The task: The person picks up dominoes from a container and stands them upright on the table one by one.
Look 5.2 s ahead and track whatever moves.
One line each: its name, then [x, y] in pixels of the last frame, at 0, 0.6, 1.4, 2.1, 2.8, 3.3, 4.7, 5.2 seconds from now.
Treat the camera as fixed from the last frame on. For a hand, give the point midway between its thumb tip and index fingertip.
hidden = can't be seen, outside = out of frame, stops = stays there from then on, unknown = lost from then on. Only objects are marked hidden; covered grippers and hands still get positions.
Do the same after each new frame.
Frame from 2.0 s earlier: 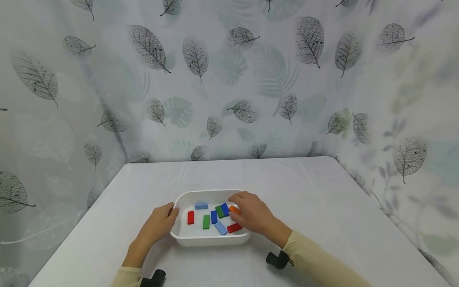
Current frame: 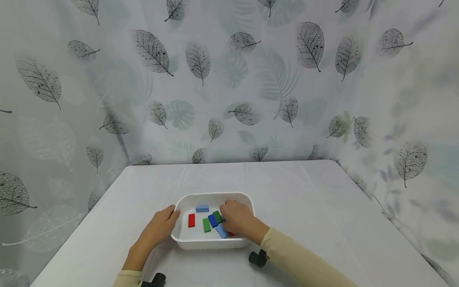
dark blue domino: hidden [223, 215] [228, 202] [245, 189] [257, 193] [259, 199] stops
right hand: [226, 221] [223, 218] [228, 206] [245, 190] [258, 192] [260, 198] [258, 194] [229, 203]

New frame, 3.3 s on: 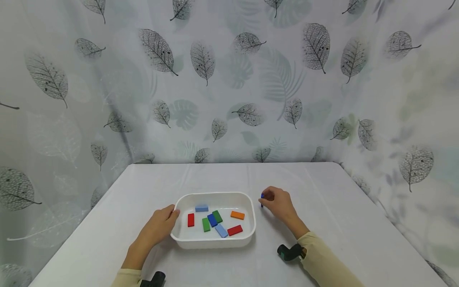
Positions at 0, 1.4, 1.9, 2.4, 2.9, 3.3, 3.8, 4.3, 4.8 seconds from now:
orange domino: [237, 214] [237, 214] [237, 214] hidden hidden hidden [228, 211] [226, 207] [228, 202]
right hand: [263, 199] [260, 195] [232, 203] [229, 212] [231, 216] [229, 216] [228, 214] [226, 210] [229, 204]

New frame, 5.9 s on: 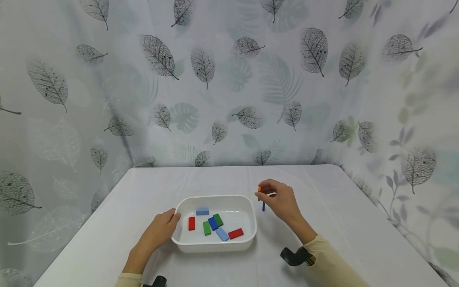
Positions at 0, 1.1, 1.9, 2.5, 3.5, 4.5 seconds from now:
orange domino: [259, 191] [271, 200] [272, 204] stops
right hand: [259, 191] [272, 197] [273, 203] [271, 194] [226, 222] [232, 235]

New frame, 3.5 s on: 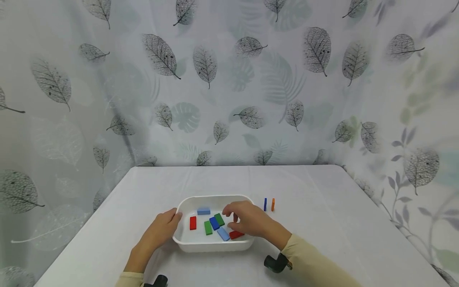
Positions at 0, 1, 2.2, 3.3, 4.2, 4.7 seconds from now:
red domino: [236, 234] [233, 233] [233, 221] [243, 202] [271, 190] [280, 195]
right hand: [227, 222] [234, 235] [230, 225] [243, 204] [271, 192] [280, 195]

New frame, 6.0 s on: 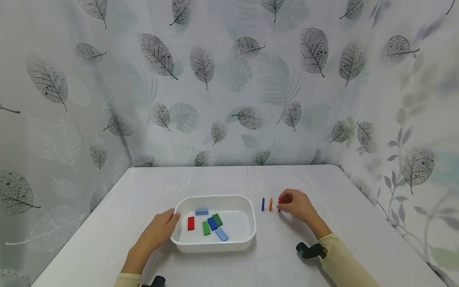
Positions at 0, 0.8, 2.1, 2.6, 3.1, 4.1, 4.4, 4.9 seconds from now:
light blue domino: [222, 234] [222, 234] [222, 234] [220, 233] [219, 231] [217, 225] [216, 218] [229, 204]
right hand: [281, 204] [278, 196] [217, 225] [217, 234] [220, 234] [218, 228] [216, 220] [229, 204]

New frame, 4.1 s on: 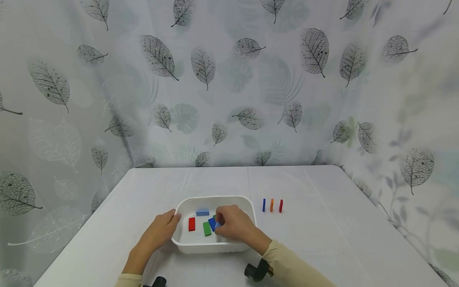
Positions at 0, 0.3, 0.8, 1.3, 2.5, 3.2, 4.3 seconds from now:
light blue domino: [218, 226] [216, 219] [229, 204] [261, 189] [287, 192] [290, 198] [290, 205]
right hand: [218, 228] [217, 220] [230, 204] [261, 188] [289, 190] [292, 196] [292, 205]

